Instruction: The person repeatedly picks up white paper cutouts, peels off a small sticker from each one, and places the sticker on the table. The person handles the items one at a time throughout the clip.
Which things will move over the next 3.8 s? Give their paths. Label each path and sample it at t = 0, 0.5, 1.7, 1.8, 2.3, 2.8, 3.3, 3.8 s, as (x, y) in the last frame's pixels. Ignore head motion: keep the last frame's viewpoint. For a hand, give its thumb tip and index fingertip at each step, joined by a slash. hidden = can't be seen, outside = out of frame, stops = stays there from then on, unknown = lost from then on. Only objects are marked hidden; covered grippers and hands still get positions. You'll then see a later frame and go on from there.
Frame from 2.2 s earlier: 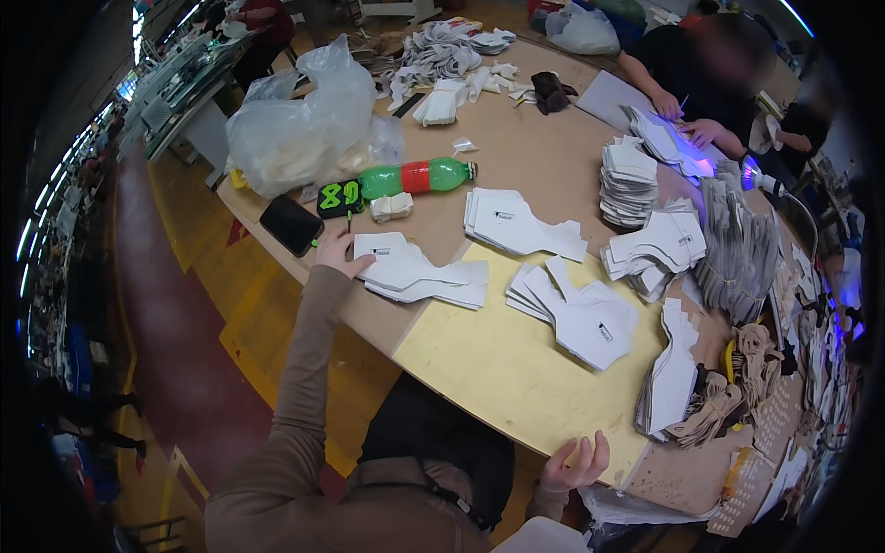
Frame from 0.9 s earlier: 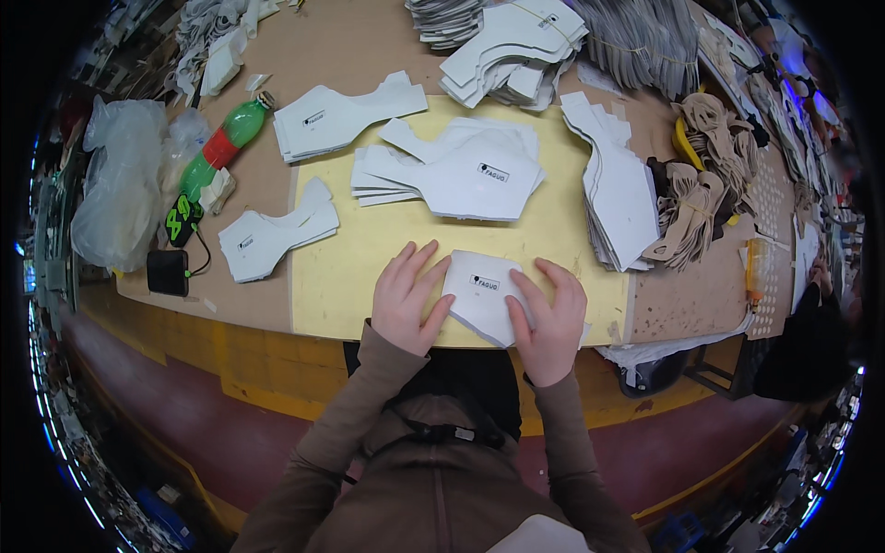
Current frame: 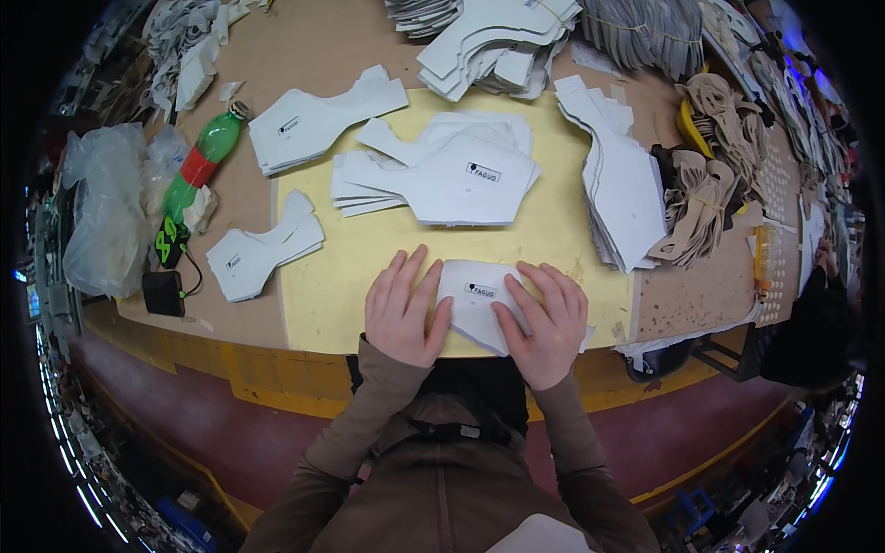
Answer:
white shoe panel cutout: (484, 304) (494, 312) (512, 317) (510, 312) (506, 312) (502, 307) (490, 305) (483, 321)
left hand: (442, 301)/(436, 264) (438, 319)/(451, 298) (460, 346)/(450, 340) (459, 345)/(448, 339) (471, 337)/(459, 327) (453, 333)/(453, 326) (462, 343)/(445, 334) (451, 342)/(443, 325)
right hand: (503, 307)/(513, 280) (491, 336)/(505, 322) (479, 330)/(480, 333) (480, 330)/(478, 331) (489, 333)/(490, 336) (471, 337)/(473, 337) (469, 338)/(468, 337) (484, 351)/(490, 349)

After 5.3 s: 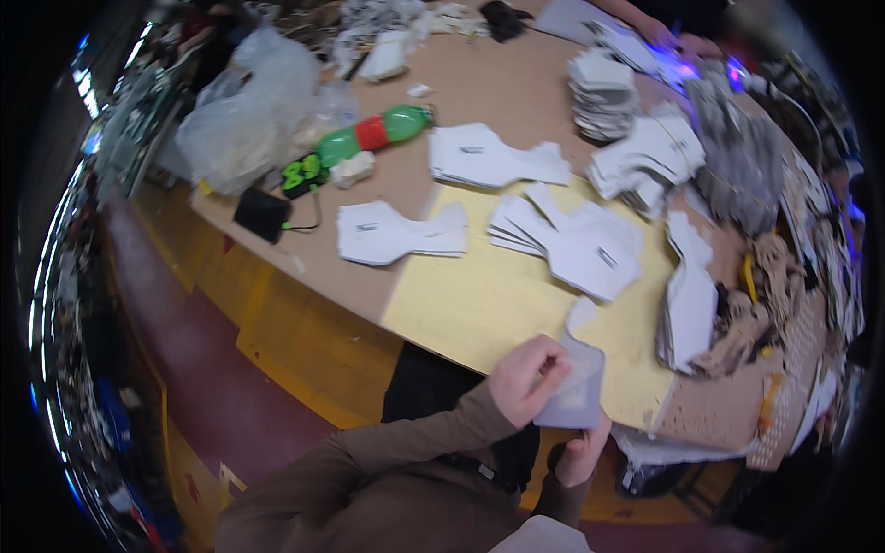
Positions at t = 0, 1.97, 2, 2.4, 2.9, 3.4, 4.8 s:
white shoe panel cutout: (577, 387) (570, 409) (569, 408) (575, 360) (568, 354) (557, 349) (605, 466)
small FAGUO logo label: hidden (568, 406) (568, 406) (574, 363) (561, 359) (549, 359) (546, 362)
left hand: (562, 371)/(560, 360) (548, 407)/(557, 396) (552, 406)/(559, 395) (551, 408)/(564, 394) (537, 394)/(553, 384) (518, 389)/(533, 388) (522, 332)/(527, 337)
right hand: (572, 418)/(566, 396) (571, 416)/(577, 402) (571, 417)/(577, 402) (564, 417)/(571, 401) (551, 409)/(562, 394) (543, 403)/(550, 390) (629, 476)/(647, 470)

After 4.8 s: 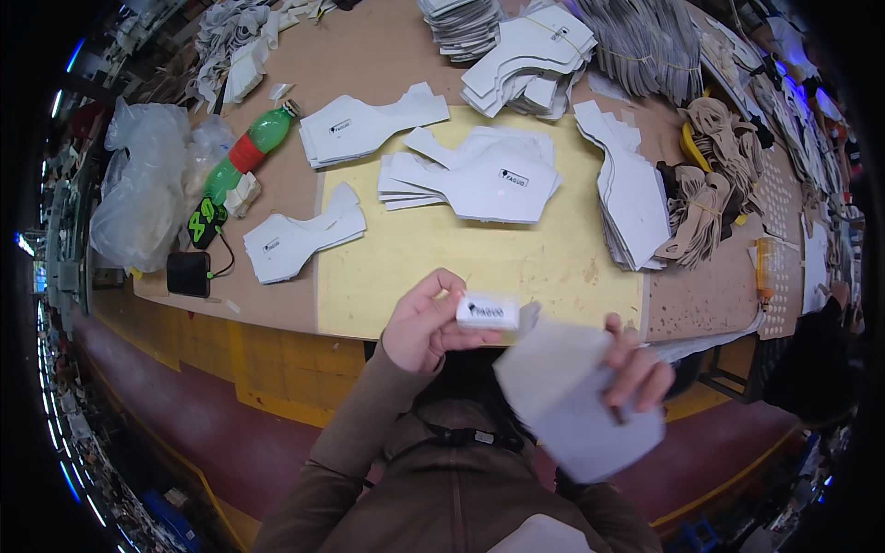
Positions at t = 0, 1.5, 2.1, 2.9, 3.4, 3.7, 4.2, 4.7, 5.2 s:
white shoe panel cutout: (588, 408) (498, 334) (485, 320) (482, 317) stops
left hand: (448, 291)/(456, 294) (450, 323)/(439, 304) (441, 310)/(443, 301) (443, 313)/(439, 301) (443, 309)/(438, 299) (443, 309)/(439, 298) (443, 310)/(439, 300) (443, 310)/(439, 300) (444, 307)/(445, 293)
right hand: (621, 411)/(638, 401) (507, 316)/(503, 288) (516, 314)/(518, 281) (516, 315)/(518, 282) (509, 310)/(512, 277) (507, 307)/(510, 275) (508, 311)/(511, 294) (505, 320)/(492, 310) (502, 322)/(487, 309)

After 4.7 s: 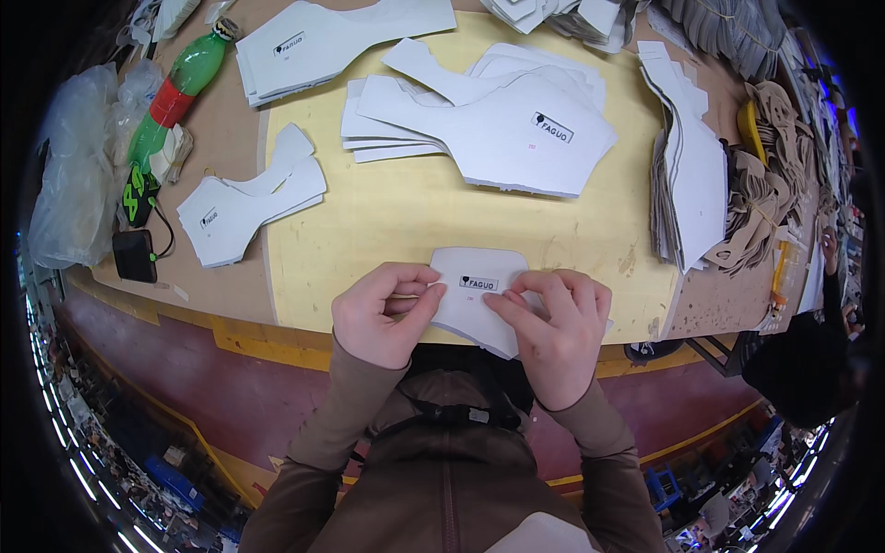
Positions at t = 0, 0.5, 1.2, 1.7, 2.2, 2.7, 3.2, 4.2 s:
left hand: (435, 290)/(430, 277) (437, 290)/(438, 271) (437, 295)/(451, 271) (446, 294)/(449, 263) (440, 300)/(459, 260) (441, 301)/(459, 258) (438, 308)/(463, 271) (448, 283)/(430, 239)
right hand: (513, 307)/(499, 297) (510, 308)/(493, 293) (510, 310)/(490, 291) (510, 308)/(486, 296) (509, 306)/(485, 290) (502, 311)/(487, 265) (517, 308)/(491, 269) (543, 307)/(560, 267)

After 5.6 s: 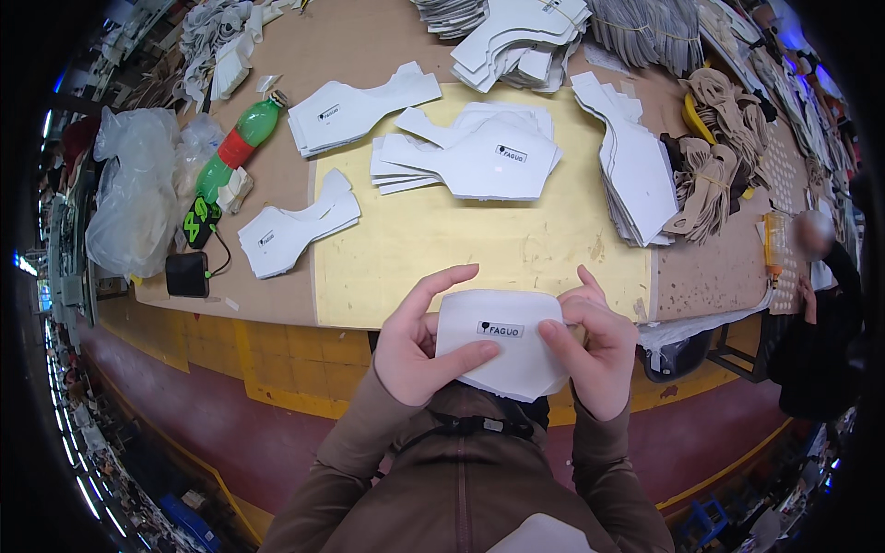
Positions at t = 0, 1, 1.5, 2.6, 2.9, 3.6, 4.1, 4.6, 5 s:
white shoe panel cutout: (503, 344) (494, 348) (468, 298) (538, 258) (541, 261) (522, 272) (525, 277) (543, 277) (544, 278)
small FAGUO logo label: (501, 330) (490, 334) (460, 285) (568, 259) (568, 259) (540, 267) (546, 267) hidden hidden
left hand: (484, 336)/(469, 275) (488, 345)/(459, 275) (436, 313)/(431, 275) (485, 241)/(476, 222) (488, 252)/(479, 244) (447, 280)/(453, 266) (462, 283)/(470, 269) (522, 284)/(531, 260) (521, 294)/(533, 257)
right hand: (541, 328)/(546, 330) (509, 348)/(511, 337) (536, 303)/(567, 253) (538, 302)/(546, 273) (539, 303)/(544, 276) (482, 289)/(496, 244) (563, 289)/(564, 274) stops

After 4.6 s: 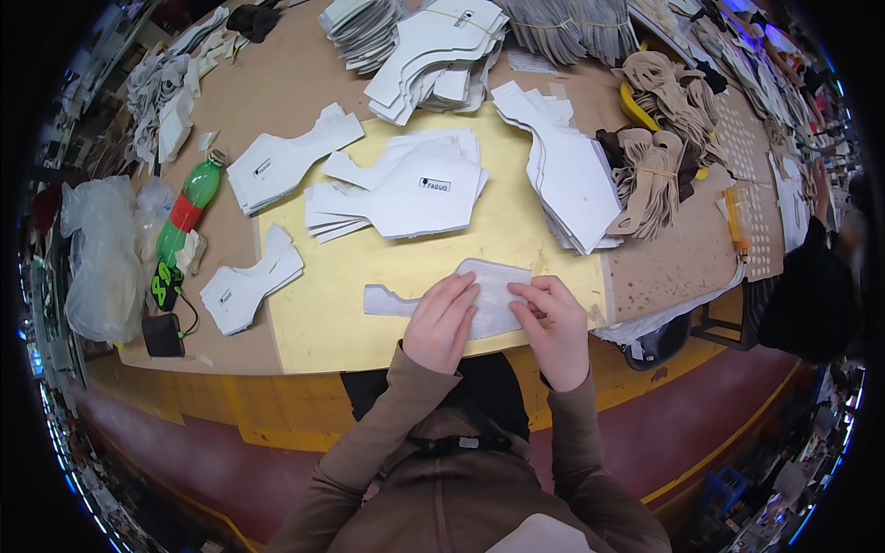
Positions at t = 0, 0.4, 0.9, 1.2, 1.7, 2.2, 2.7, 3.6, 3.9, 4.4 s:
white shoe panel cutout: (491, 299) (492, 299) (484, 294) (495, 340) (278, 153) (272, 163) stops
small FAGUO logo label: hidden hidden hidden hidden (260, 145) (254, 167) stops
stack of white shoe panel cutouts: (236, 300) (236, 300) (236, 300) (236, 300) (236, 300) (236, 300) (245, 296) (387, 340) (383, 335) (365, 308)
white shoe panel cutout: (234, 296) (234, 296) (234, 296) (234, 296) (234, 296) (234, 296) (240, 295) (388, 332) (387, 328) (437, 349)
left hand: (471, 309)/(476, 284) (473, 317)/(477, 280) (494, 340)/(484, 280) (479, 374)/(500, 341) (256, 173)/(252, 159) (215, 277)/(198, 272) (253, 299)/(215, 297) (353, 350)/(339, 320) (341, 340)/(321, 313) (382, 344)/(388, 326)
right hand: (515, 307)/(512, 286) (515, 308)/(513, 285) (501, 308)/(506, 265) (544, 294)/(551, 252) (531, 286)/(534, 260) (534, 286)/(534, 260) (503, 294)/(498, 272) (446, 337)/(446, 306) (431, 332)/(429, 306) (478, 340)/(481, 323)

